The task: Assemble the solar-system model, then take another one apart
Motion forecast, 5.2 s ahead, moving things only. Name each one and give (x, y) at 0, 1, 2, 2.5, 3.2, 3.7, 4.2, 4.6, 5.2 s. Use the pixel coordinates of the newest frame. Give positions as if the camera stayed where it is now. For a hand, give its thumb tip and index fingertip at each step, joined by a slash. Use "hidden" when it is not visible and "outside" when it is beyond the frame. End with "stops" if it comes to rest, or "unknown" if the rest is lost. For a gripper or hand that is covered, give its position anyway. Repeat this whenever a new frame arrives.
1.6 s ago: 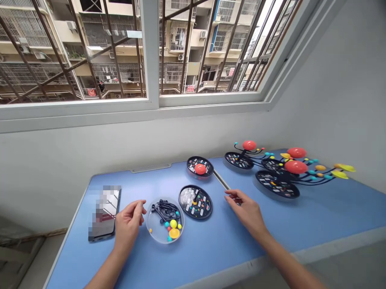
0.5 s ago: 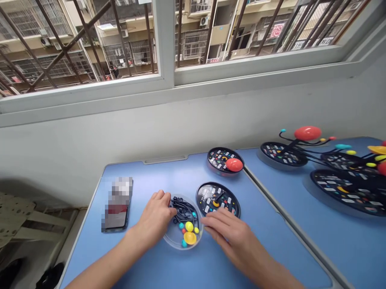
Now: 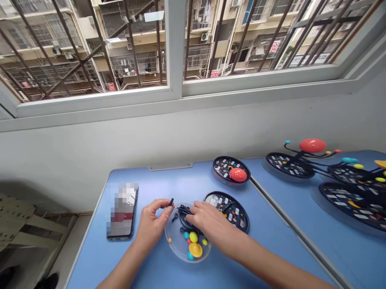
short black connector with ring end: (171, 202) (171, 220) (170, 224) (171, 225) (173, 228) (167, 187) (166, 185) (163, 188) (163, 188)
long curved black rod: hidden (211, 217) (214, 221) (214, 223) (210, 223) (189, 186) (184, 180) stops
left hand: (171, 207)/(174, 207) (179, 221)/(184, 220) (180, 225)/(181, 224) (180, 227)/(181, 226) (181, 228)/(185, 229) (164, 188)/(169, 189) (165, 186)/(167, 182) (185, 217)/(187, 217) (180, 215)/(180, 220)
right hand: (195, 224)/(196, 231) (190, 217)/(189, 218) (195, 220)/(194, 224) (194, 221)/(193, 226) (190, 221)/(192, 230) (197, 221)/(200, 227) (208, 213)/(208, 218) (211, 211)/(210, 216) (209, 210)/(209, 215)

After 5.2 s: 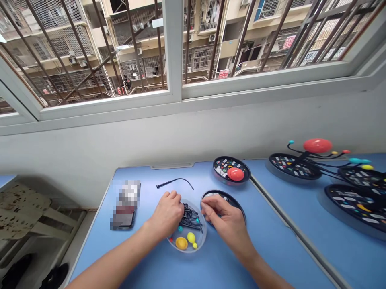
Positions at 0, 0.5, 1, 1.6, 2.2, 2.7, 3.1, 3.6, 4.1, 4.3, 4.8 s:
short black connector with ring end: hidden (170, 212) (162, 216) (160, 213) (159, 213) (159, 211) (162, 213) (161, 215) (162, 217) (162, 217) (166, 219)
long curved black rod: hidden hidden (190, 204) (195, 202) (196, 204) (199, 205) (203, 211) (207, 213) (207, 213) (206, 213) (202, 211)
left hand: (178, 210)/(178, 214) (170, 215)/(177, 216) (169, 217)/(174, 219) (166, 214)/(169, 216) (165, 213)/(168, 214) (164, 213)/(168, 214) (166, 216)/(170, 211) (166, 215)/(168, 216) (168, 218)/(170, 218) (168, 218)/(170, 218) (168, 219)/(172, 222)
right hand: (203, 204)/(203, 208) (191, 215)/(182, 207) (190, 199)/(194, 203) (195, 200)/(197, 204) (193, 203)/(195, 207) (195, 205)/(195, 209) (189, 211)/(191, 213) (191, 209)/(190, 214) (188, 210)/(188, 218) stops

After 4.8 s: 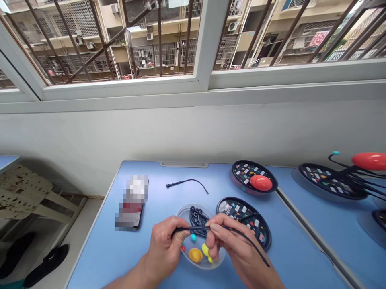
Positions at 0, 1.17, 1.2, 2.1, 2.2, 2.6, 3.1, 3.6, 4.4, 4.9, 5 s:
short black connector with ring end: (183, 230) (175, 190) (175, 190) (176, 183) stops
long curved black rod: (237, 231) (207, 190) (207, 190) (198, 181) stops
short black connector with ring end: hidden hidden hidden hidden hidden hidden hidden hidden (182, 207) (173, 201) (173, 200)
left hand: (185, 228)/(189, 232) (169, 192)/(173, 192) (169, 190)/(173, 190) (169, 179)/(173, 177) (167, 179)/(172, 177) (162, 181)/(166, 177) (172, 218)/(177, 212) (194, 214)/(196, 219) (180, 215)/(180, 220) (173, 209)/(172, 213) (174, 209)/(172, 213)
right hand: (211, 223)/(208, 234) (206, 230)/(205, 236) (206, 231)/(205, 238) (208, 235)/(209, 241) (209, 234)/(209, 242) (221, 226)/(215, 230) (226, 216)/(223, 221) (225, 215)/(223, 221) (200, 230)/(200, 238) (197, 221)/(196, 229) (198, 216)/(198, 223)

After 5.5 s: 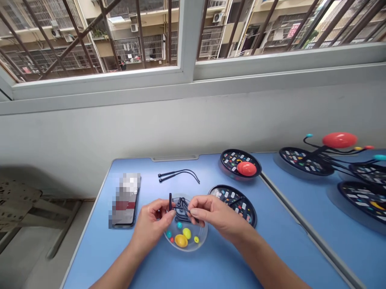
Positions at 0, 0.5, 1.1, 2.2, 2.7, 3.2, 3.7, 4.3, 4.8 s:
short black connector with ring end: (170, 202) (164, 199) (171, 204) (178, 218) (175, 218) (178, 216) (178, 217) (168, 200) (167, 185)
medium curved black rod: hidden hidden (193, 214) (208, 205) (204, 206) (203, 207) (201, 208) (196, 193) (184, 178)
left hand: (174, 210)/(176, 209) (164, 204)/(169, 203) (177, 212)/(175, 222) (181, 217)/(189, 222) (176, 211)/(184, 220) (178, 215)/(187, 216) (180, 216)/(190, 219) (165, 197)/(165, 207) (161, 184)/(163, 191)
right hand: (190, 210)/(192, 216) (188, 211)/(187, 222) (188, 212)/(183, 207) (195, 205)/(197, 211) (194, 207)/(196, 213) (192, 206)/(194, 213) (189, 208)/(190, 217) (193, 199)/(193, 194) (207, 195)/(208, 200)

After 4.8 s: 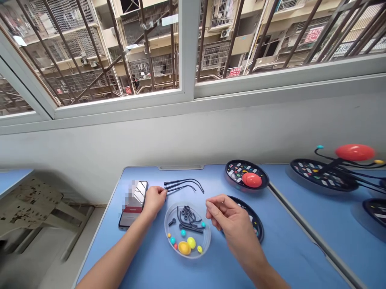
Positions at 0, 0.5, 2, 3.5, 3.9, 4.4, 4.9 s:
short curved black rod: hidden hidden hidden hidden hidden (189, 215) (193, 206)
left hand: (166, 191)/(168, 199) (168, 193)/(169, 197) (186, 228)/(187, 237) (186, 210)/(184, 211) (187, 211)/(186, 212) (189, 211)/(187, 214) (190, 213)/(189, 215)
right hand: (204, 202)/(207, 207) (207, 201)/(209, 205) (208, 199)/(209, 203) (195, 210)/(192, 214) (190, 220)/(188, 222) (191, 215)/(190, 217) (198, 213)/(196, 212)

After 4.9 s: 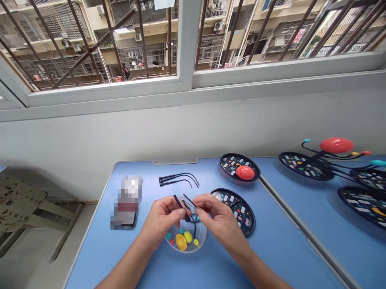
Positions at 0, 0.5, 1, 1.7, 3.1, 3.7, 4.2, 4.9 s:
short black connector with ring end: (178, 202) (182, 204) (184, 206) hidden (175, 211) (176, 214) (164, 187) (165, 189)
short curved black rod: (191, 201) (199, 209) (204, 200) (209, 208) (207, 207) (204, 207) (178, 187) (183, 190)
right hand: (195, 209)/(193, 208) (200, 202)/(196, 205) (203, 195)/(203, 199) (202, 200)/(201, 197) (198, 205)/(209, 214) (197, 204)/(207, 216) (190, 225)/(195, 232) (209, 199)/(212, 209)

